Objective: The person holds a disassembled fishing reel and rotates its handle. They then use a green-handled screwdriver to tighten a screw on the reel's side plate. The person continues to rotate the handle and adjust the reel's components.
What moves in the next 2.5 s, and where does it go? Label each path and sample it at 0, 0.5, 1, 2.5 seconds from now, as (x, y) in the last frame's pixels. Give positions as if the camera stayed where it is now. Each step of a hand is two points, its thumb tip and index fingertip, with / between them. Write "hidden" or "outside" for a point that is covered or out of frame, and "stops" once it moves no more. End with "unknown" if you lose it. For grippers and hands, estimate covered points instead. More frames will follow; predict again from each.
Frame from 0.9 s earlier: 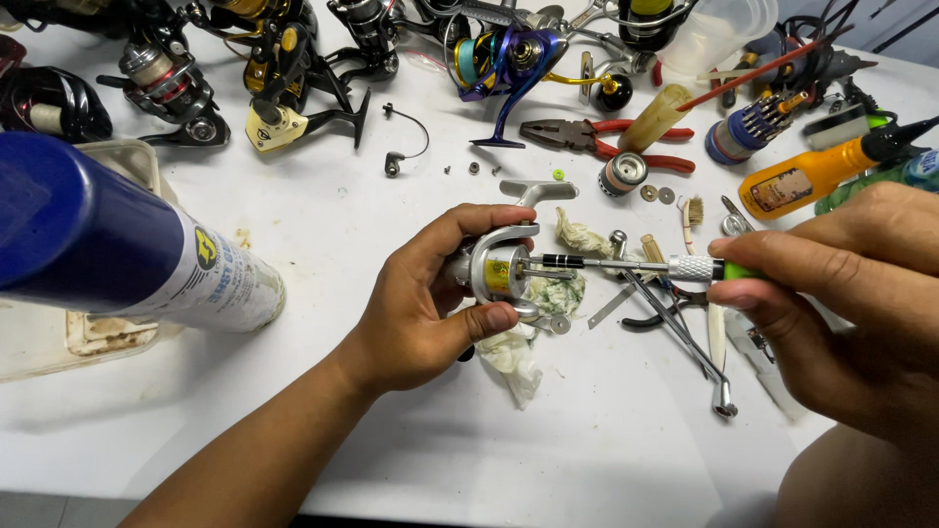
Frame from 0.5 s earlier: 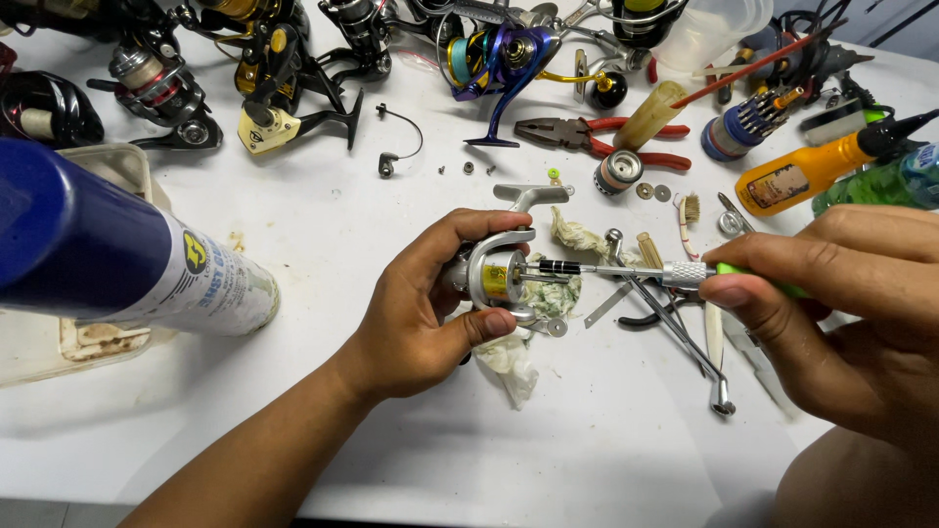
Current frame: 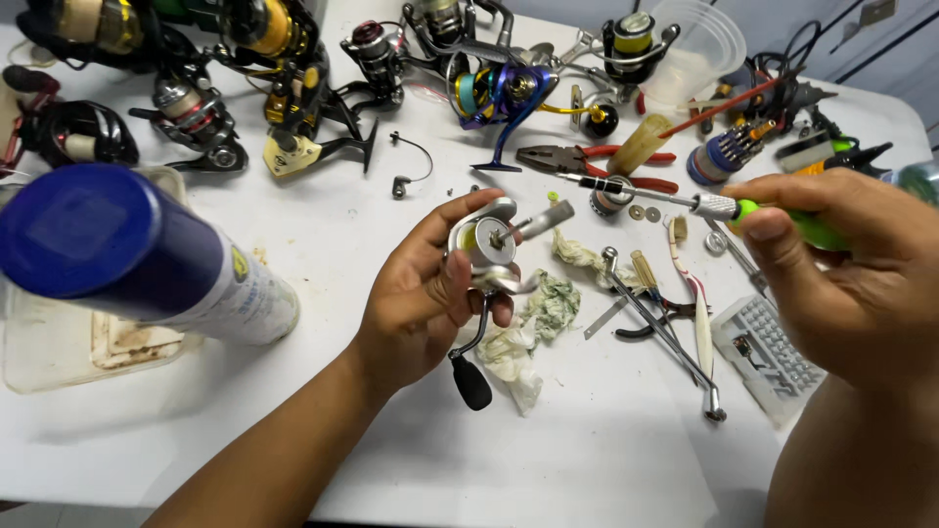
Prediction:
silver spinning fishing reel: (486, 252) (498, 253) (530, 301) (587, 244)
green-handled screwdriver: (719, 207) (583, 288) hidden (577, 307)
left hand: (464, 257)/(496, 200) (457, 226)/(511, 212) (483, 248)/(553, 274) (534, 343)/(511, 329)
right hand: (742, 208)/(731, 186) (594, 296)/(585, 273) (606, 330)/(590, 261) (661, 327)/(632, 348)

